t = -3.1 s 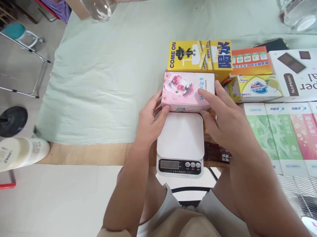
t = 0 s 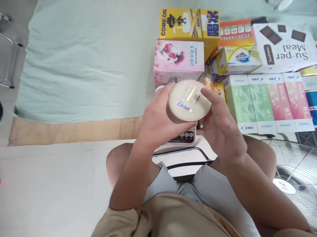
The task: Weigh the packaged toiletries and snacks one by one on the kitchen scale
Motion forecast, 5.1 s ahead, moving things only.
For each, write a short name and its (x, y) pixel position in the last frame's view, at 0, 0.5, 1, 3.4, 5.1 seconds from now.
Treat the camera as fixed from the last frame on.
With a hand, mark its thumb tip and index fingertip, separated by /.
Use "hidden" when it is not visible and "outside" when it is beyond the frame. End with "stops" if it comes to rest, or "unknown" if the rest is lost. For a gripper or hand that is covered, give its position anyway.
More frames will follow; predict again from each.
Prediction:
cream Dove jar: (188, 101) (184, 102) (129, 86) (1, 137) (1, 137)
pink floral glass box: (179, 61) (179, 61) (179, 61) (179, 63) (182, 95)
left hand: (199, 124)/(179, 84) (204, 126)/(183, 75) (151, 116)/(73, 67) (153, 63)/(158, 62) unknown

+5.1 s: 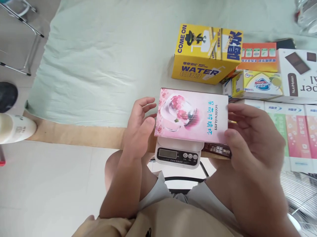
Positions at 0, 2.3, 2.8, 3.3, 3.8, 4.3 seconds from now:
pink floral glass box: (192, 117) (37, 124) stops
yellow WATER box: (207, 53) (207, 53) (207, 53) (197, 58) (202, 69) (195, 110)
right hand: (219, 129)/(226, 106) (76, 137)/(64, 123) (236, 77)/(236, 55) (228, 77)/(225, 44) (262, 132)/(280, 64) (234, 172)/(255, 141)

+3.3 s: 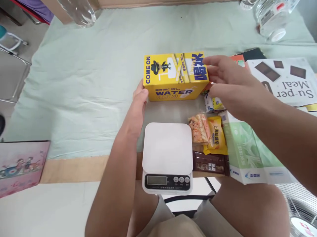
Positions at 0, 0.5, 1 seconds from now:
yellow WATER box: (176, 76) (174, 93) (180, 129)
left hand: (149, 86)/(154, 83) (106, 201)/(117, 123) unknown
right hand: (206, 94)/(197, 64) (240, 169)/(237, 102) (225, 211)/(238, 175)

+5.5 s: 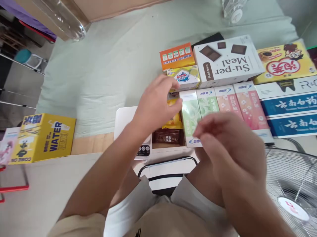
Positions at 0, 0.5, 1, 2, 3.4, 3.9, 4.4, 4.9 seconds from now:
yellow lemon Safeguard soap box: (184, 77) (185, 75) (146, 71) (124, 129) (106, 131) (105, 122) stops
white and blue Safeguard soap box: hidden hidden hidden (161, 92) (161, 92) (161, 92) (183, 82) (177, 84)
left hand: (175, 99)/(179, 92) (178, 90)/(182, 74) (152, 96)/(142, 66) (99, 119)/(109, 113) (105, 119)/(108, 120) (104, 114)/(103, 112) (174, 92)/(181, 90) (170, 95)/(175, 86)

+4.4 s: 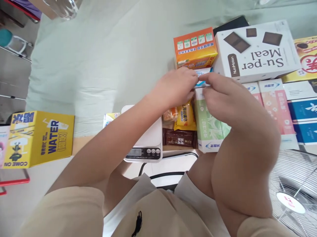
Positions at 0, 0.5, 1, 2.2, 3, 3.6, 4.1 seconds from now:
yellow lemon Safeguard soap box: (111, 120) (111, 120) (111, 120) (111, 120) (115, 140) stops
white and blue Safeguard soap box: (203, 78) (194, 79) (132, 113) (93, 131) (100, 139) (102, 139) (99, 141)
left hand: (189, 88)/(196, 86) (183, 91)/(190, 82) (133, 127)/(127, 108) (97, 141)/(83, 133) (101, 145)/(97, 128) (113, 158)/(109, 129) (112, 155)/(108, 125)
right hand: (209, 90)/(195, 90) (199, 87)/(192, 85) (146, 125)/(142, 110) (115, 141)/(114, 126) (121, 153)/(112, 134) (122, 155)/(111, 133) (131, 142)/(125, 120)

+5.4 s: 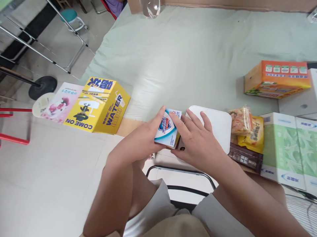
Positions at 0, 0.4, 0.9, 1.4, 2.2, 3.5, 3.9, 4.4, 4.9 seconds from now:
yellow lemon Safeguard soap box: (177, 140) (158, 126) (149, 120) (141, 115) hidden (157, 122) stops
white and blue Safeguard soap box: (167, 128) (145, 120) (126, 117) (127, 119) (125, 119) (152, 118) stops
left hand: (168, 146)/(164, 107) (144, 132)/(139, 104) outside/(12, 150) (28, 130)/(3, 142) (29, 123)/(11, 139) (295, 178)/(310, 162) (292, 180)/(306, 147) (232, 128)/(250, 100) (260, 119)/(273, 86)
right hand: (172, 144)/(169, 114) (145, 137)/(147, 106) (120, 137)/(127, 104) (126, 139)/(127, 105) (122, 142)/(123, 108) outside outside outside (308, 153)/(300, 141)

